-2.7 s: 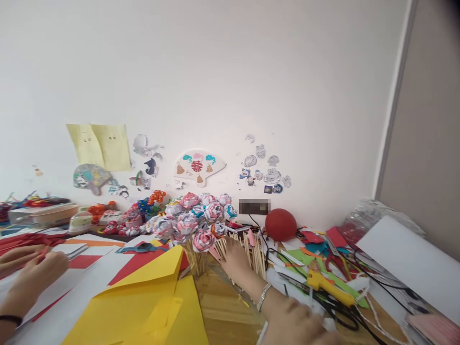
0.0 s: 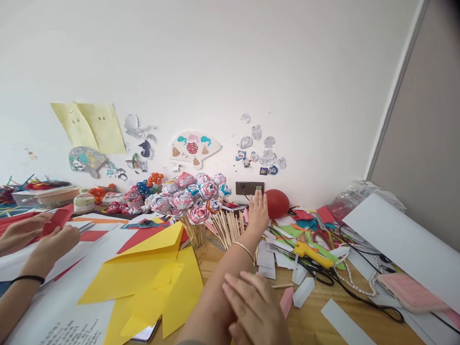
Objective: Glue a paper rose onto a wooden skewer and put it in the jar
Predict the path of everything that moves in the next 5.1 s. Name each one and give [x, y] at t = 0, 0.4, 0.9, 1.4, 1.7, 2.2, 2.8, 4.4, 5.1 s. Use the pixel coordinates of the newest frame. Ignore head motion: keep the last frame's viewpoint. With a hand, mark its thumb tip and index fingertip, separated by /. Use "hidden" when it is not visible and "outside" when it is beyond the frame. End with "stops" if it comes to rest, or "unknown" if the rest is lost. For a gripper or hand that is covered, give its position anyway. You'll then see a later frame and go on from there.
bunch of wooden skewers: [232, 228] [232, 228] [232, 228] [232, 228] [232, 228] [232, 228] [232, 228] [237, 218] [238, 218]
left hand: [266, 211]/[265, 194] [269, 213]/[271, 197] [267, 213]/[268, 198] [268, 213]/[270, 198] [271, 215]/[272, 200] [272, 218]/[272, 204] [262, 227]/[263, 213] [237, 244]/[230, 234] [239, 240]/[236, 229]
right hand: [231, 327]/[223, 290] [231, 315]/[223, 304] [234, 312]/[223, 309] [225, 332]/[215, 322] outside/[198, 308] [213, 315]/[206, 309] [251, 262]/[242, 259] [231, 219]/[234, 217] [234, 208]/[232, 208]

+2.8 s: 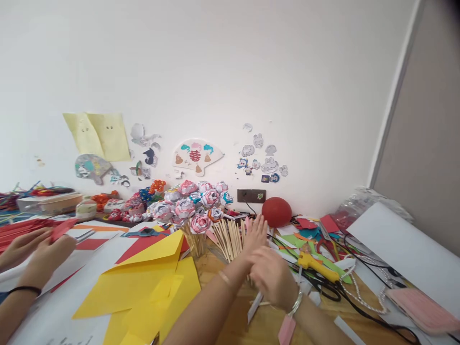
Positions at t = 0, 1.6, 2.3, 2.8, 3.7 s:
bunch of wooden skewers: [234, 238] [239, 226] [241, 226] [242, 231] [248, 239]
left hand: [265, 236]/[265, 221] [239, 255]/[232, 243] [241, 250]/[238, 239] unknown
right hand: [254, 274]/[244, 271] [233, 227]/[236, 226] [236, 216]/[234, 216] [234, 223]/[236, 228] [245, 218]/[242, 220]

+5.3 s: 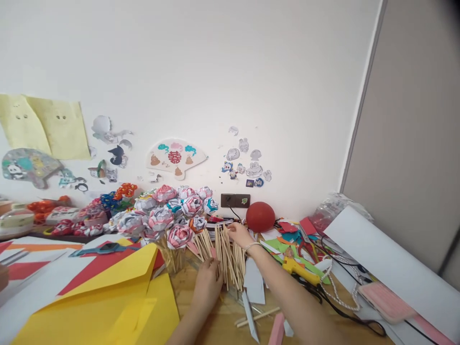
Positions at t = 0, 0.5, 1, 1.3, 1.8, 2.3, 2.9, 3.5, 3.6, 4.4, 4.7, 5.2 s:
bunch of wooden skewers: [229, 257] [241, 248] stops
yellow hot glue gun: [299, 270] [299, 270] [299, 270] [299, 270] [299, 270] [299, 270] [299, 270] [299, 270] [299, 270] [299, 270] [299, 270] [304, 252]
long white paper strip: [337, 336] [337, 336] [337, 336] [337, 336] [337, 336] [337, 336] [337, 336] [337, 336] outside [310, 344] [259, 310] [245, 300]
white paper square: hidden hidden [256, 273] [256, 273] [256, 273] [256, 273] [256, 273] [256, 273] [256, 273] [256, 273] [258, 281] [247, 283]
left hand: [219, 272]/[222, 265] [221, 273]/[222, 266] [223, 274]/[224, 269] [217, 275]/[221, 271] [219, 265]/[219, 261] [235, 273]/[231, 256] [241, 279]/[243, 264] [276, 340]/[274, 307] [276, 344]/[275, 312] [252, 291]/[253, 282] [259, 288]/[257, 293] [245, 272]/[241, 278]

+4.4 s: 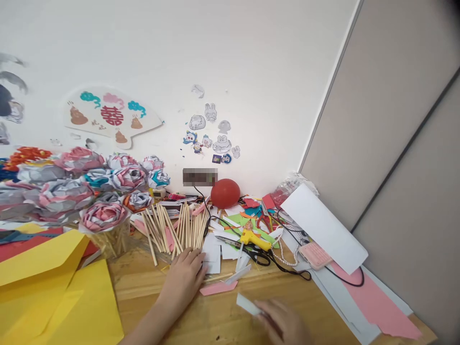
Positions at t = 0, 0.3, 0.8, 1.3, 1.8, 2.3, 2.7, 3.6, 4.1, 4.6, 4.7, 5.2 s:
yellow hot glue gun: [255, 240] [255, 240] [259, 224] [271, 226] stops
long white paper strip: [249, 306] [205, 285] [193, 276] [188, 283] [183, 296] hidden hidden hidden hidden hidden hidden hidden
white paper square: [211, 247] [212, 256] [201, 258] [202, 253] [243, 239] [241, 234] stops
folded pink paper strip: [218, 287] [218, 287] [218, 287] [218, 287] [218, 287] [218, 287] [218, 287] [221, 288] [225, 277] [218, 276] [213, 289] [213, 289]
bunch of folded white paper strips: hidden hidden hidden hidden hidden hidden hidden hidden hidden hidden [230, 251] [212, 268]
left hand: [205, 265]/[207, 257] [211, 262]/[209, 266] [198, 249]/[194, 254] [198, 253]/[192, 253] [196, 262]/[198, 257] [194, 268]/[193, 277] [198, 265]/[196, 277] [214, 292]/[211, 286] [206, 279]/[210, 281] [206, 271]/[205, 282] [205, 273]/[206, 286] [216, 272]/[218, 267]
right hand: [260, 311]/[251, 303] [219, 263]/[216, 264] [268, 229]/[263, 225] [277, 227]/[273, 220] [249, 239]/[239, 232] [224, 267]/[220, 248] [243, 242]/[240, 249] [239, 260]/[234, 263] [252, 240]/[246, 231] [249, 237]/[244, 237] [230, 254]/[227, 251] [216, 269]/[214, 277]

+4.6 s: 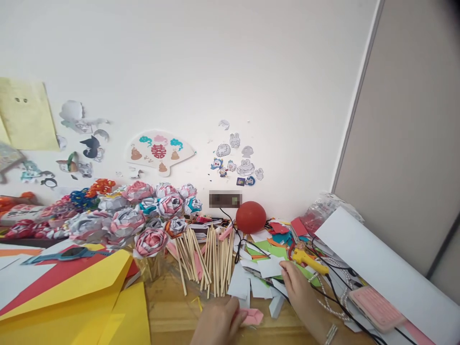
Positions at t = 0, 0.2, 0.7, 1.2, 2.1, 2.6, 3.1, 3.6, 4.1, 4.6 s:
folded pink paper strip: [251, 317] [241, 332] stops
bunch of folded white paper strips: hidden [263, 286] [245, 306] [215, 287] [192, 273] [191, 283] [193, 285] [199, 290] [221, 300] [240, 276]
left hand: [238, 308]/[237, 323] [236, 311]/[238, 328] [249, 312]/[251, 306] [207, 267]/[212, 273] [195, 262]/[196, 278] [187, 263]/[194, 277] [193, 264]/[195, 279] [194, 262]/[204, 272] [224, 281]/[223, 285] [202, 276]/[203, 278]
right hand: [282, 271]/[276, 269] [263, 290]/[259, 286] [248, 308]/[247, 318] [216, 269]/[225, 285] [202, 229]/[203, 225] [197, 239]/[198, 235] [201, 234]/[202, 228] [226, 226]/[225, 229] [227, 325]/[222, 317] [249, 295]/[245, 292]

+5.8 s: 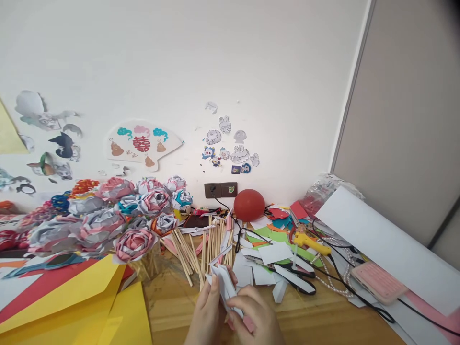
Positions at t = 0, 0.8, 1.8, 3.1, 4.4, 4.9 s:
bunch of folded white paper strips: [226, 288] [242, 270] [234, 267] [225, 286] [220, 311] [218, 313]
left hand: [217, 276]/[226, 280] [212, 269]/[203, 283] [228, 275]/[225, 285] [230, 280]/[235, 274] [215, 277]/[229, 268] [214, 270]/[225, 275]
right hand: [235, 308]/[225, 307] [248, 285]/[237, 284] [250, 289]/[235, 285] [235, 302]/[233, 310] [219, 325]/[214, 313] [217, 344]/[218, 293]

